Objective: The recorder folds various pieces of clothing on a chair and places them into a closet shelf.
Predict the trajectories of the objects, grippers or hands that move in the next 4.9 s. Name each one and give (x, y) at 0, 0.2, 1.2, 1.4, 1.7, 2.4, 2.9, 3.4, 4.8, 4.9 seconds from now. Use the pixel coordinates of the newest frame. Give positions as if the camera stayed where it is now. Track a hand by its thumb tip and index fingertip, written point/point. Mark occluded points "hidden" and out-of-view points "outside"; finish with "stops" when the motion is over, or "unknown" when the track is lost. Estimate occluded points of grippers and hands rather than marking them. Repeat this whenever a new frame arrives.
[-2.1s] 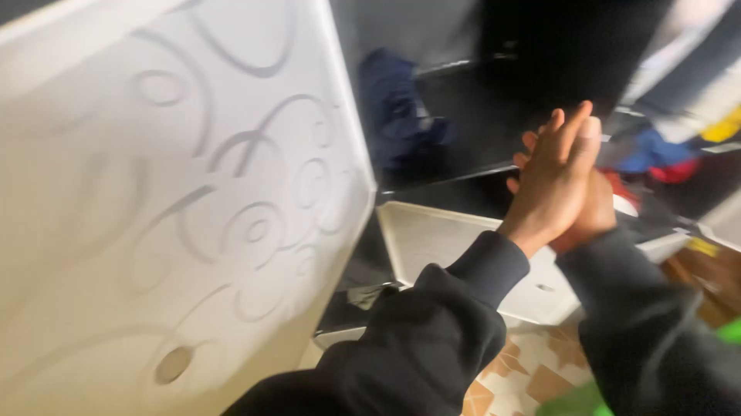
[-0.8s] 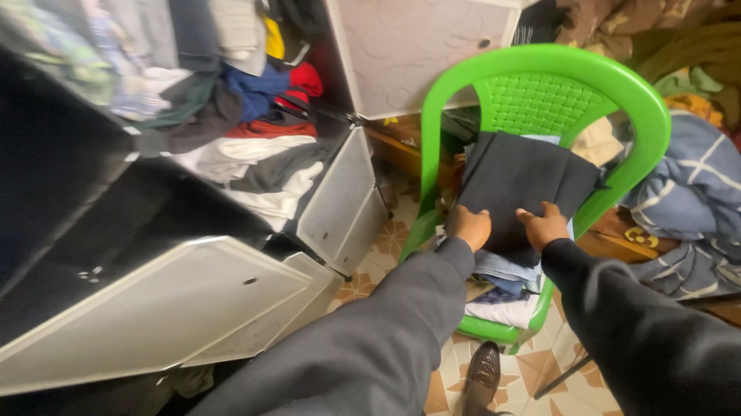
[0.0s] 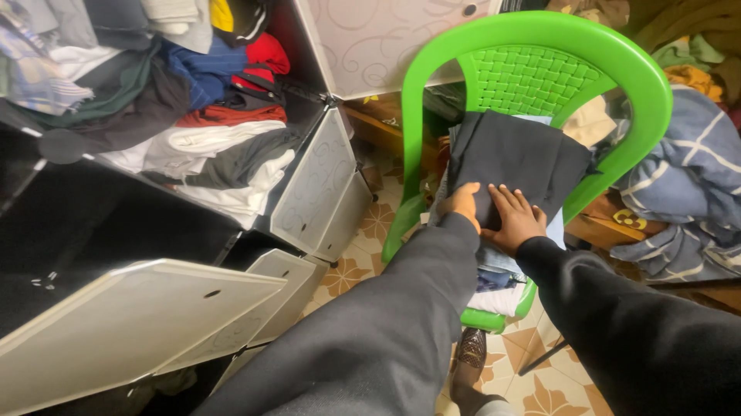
dark gray trousers: (518, 164) (518, 162) (548, 183) (559, 203) (606, 109) (542, 227) (541, 237) (511, 219) (604, 222) (583, 227)
left hand: (472, 182)/(457, 202) (493, 174)/(484, 185) (422, 178)/(447, 174) (449, 181)/(430, 188) (504, 23)/(502, 15) (514, 220)/(501, 225) (492, 195)/(490, 203) (595, 231)/(603, 227) (458, 219)/(485, 228) (469, 202)/(485, 205)
right hand: (480, 235)/(494, 184) (495, 217)/(507, 170) (602, 196)/(596, 200) (602, 207)/(598, 216) (634, 170)/(608, 163) (570, 277)/(578, 264) (588, 279)/(589, 274) (615, 187)/(567, 208) outside/(728, 182) (730, 218)/(679, 206)

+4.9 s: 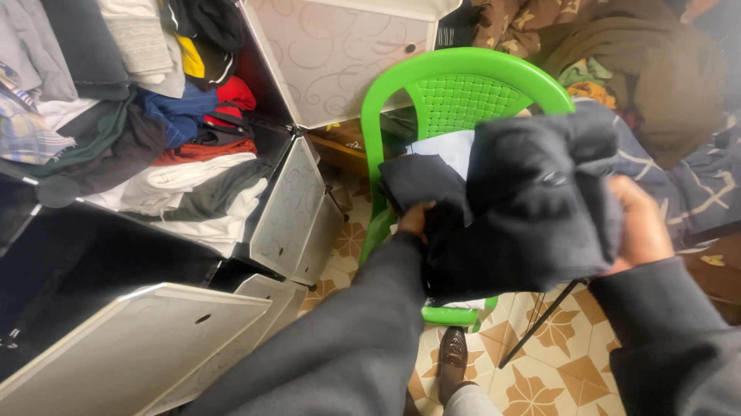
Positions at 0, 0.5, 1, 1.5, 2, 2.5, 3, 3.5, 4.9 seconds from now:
dark gray trousers: (521, 208) (501, 184) (490, 183) (482, 169) (483, 160) (490, 172) (483, 187) (489, 209) (480, 212)
left hand: (433, 202)/(448, 204) (467, 92)/(468, 83) (443, 150)/(433, 154) (472, 267)/(494, 235) (459, 215)/(463, 210) (468, 259)/(468, 207) (466, 260)/(466, 235) (464, 284)/(481, 278) (448, 291)/(458, 279)
right hand: (602, 182)/(572, 178) (545, 221)/(529, 212) (493, 261)/(488, 256) (485, 241)/(476, 239) (477, 240)/(489, 220) (478, 236)/(476, 229) (475, 275)/(473, 244) (490, 287)/(486, 277) (466, 333)/(469, 252)

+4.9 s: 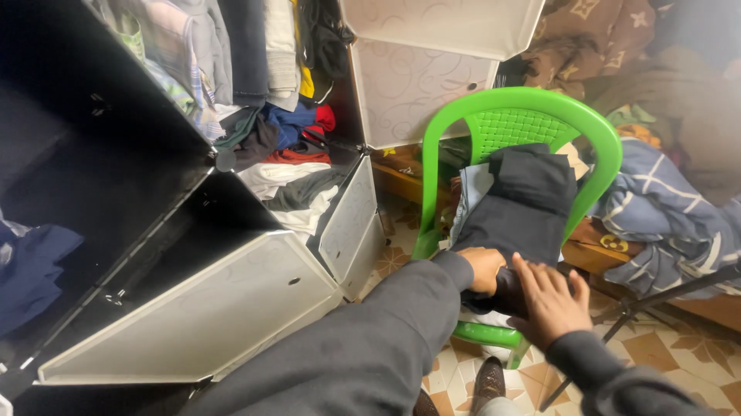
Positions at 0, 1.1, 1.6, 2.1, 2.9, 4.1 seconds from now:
dark gray trousers: (521, 220) (523, 216) (522, 220) (521, 222) (525, 226) (532, 232)
left hand: (488, 290)/(497, 281) (508, 287)/(518, 264) (500, 281)/(515, 260) (510, 289)/(508, 275) (502, 284)/(506, 265) (506, 278)/(519, 254)
right hand: (505, 329)/(511, 252) (537, 283)/(529, 268) (539, 283)/(529, 283) (524, 294)/(527, 255) (528, 307)/(518, 276) (519, 295)/(524, 276)

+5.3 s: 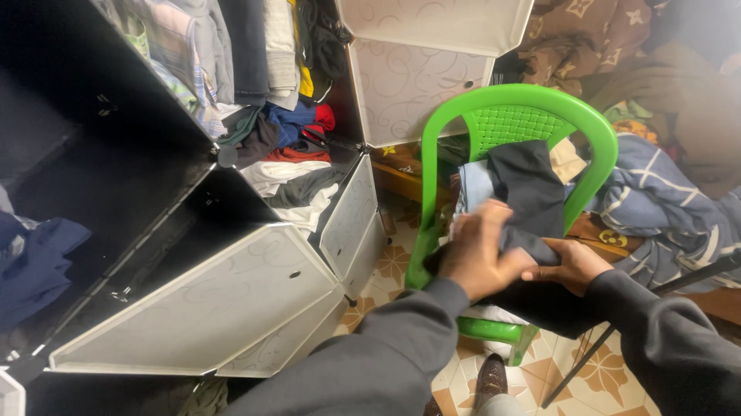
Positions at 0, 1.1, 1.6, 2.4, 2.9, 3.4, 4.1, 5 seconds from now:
left hand: (526, 257)/(506, 209) (523, 302)/(542, 242) (526, 297)/(522, 265) (530, 300)/(540, 257) (516, 301)/(528, 265) (523, 326)/(548, 258) (535, 321)/(522, 269) (500, 297)/(514, 250)
right hand: (527, 276)/(532, 250) (529, 297)/(536, 275) (545, 314)/(533, 288) (550, 299)/(539, 286) (555, 309)/(546, 287) (564, 311)/(552, 287) (539, 295)/(550, 266) (557, 289)/(551, 257)

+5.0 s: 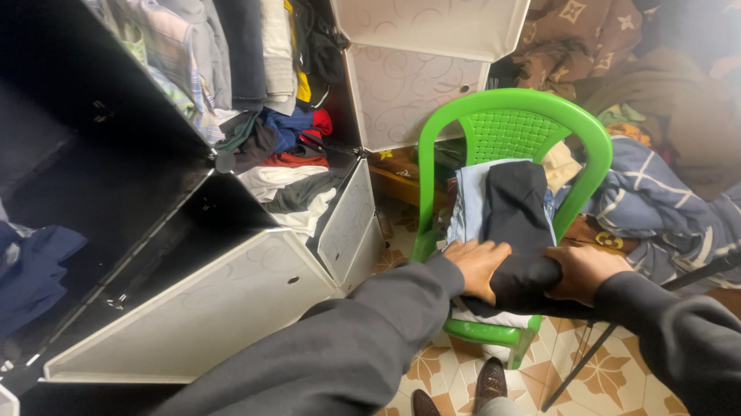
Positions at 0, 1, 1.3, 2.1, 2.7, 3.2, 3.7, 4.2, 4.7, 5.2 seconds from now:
dark gray trousers: (521, 248) (511, 234) (517, 226) (512, 230) (525, 250) (533, 269) (542, 279) (541, 283) (532, 277) (529, 264)
left hand: (493, 299)/(506, 253) (503, 296)/(504, 270) (521, 307)/(529, 253) (507, 274)/(511, 248) (514, 278)/(520, 254) (517, 292)/(524, 263) (522, 289)/(537, 249) (523, 310)/(542, 248) (516, 290)/(513, 253) (499, 255)/(514, 223)
right hand: (549, 291)/(544, 259) (525, 318)/(516, 233) (527, 291)/(538, 266) (525, 313)/(523, 224) (532, 304)/(530, 262) (550, 305)/(539, 293) (541, 292)/(538, 272) (547, 301)/(548, 265) (541, 293)/(524, 230) (543, 268)/(552, 250)

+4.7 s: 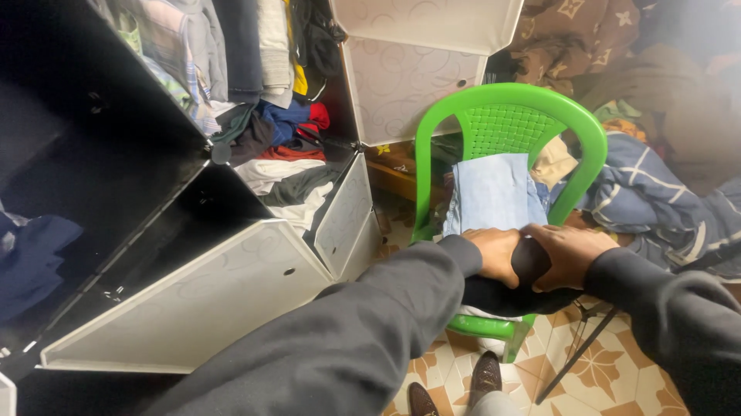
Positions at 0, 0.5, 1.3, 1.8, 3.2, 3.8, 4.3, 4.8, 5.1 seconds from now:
dark gray trousers: (527, 272) (524, 259) (501, 206) (494, 140) (483, 182) (479, 194) (480, 186) (473, 184) (476, 195)
left hand: (511, 285)/(509, 248) (494, 250)/(510, 218) (459, 189)/(466, 213) (479, 165)/(494, 160) (481, 238)/(489, 202) (468, 229)/(470, 215) (469, 215)/(473, 199) (466, 214)/(468, 209) (471, 215)/(474, 203)
right hand: (536, 288)/(519, 225) (538, 263)/(547, 246) (512, 212)/(501, 229) (503, 180)/(516, 143) (500, 239)/(488, 217) (485, 241)/(480, 206) (487, 221)/(479, 210) (472, 213)/(480, 196) (487, 195)/(470, 188)

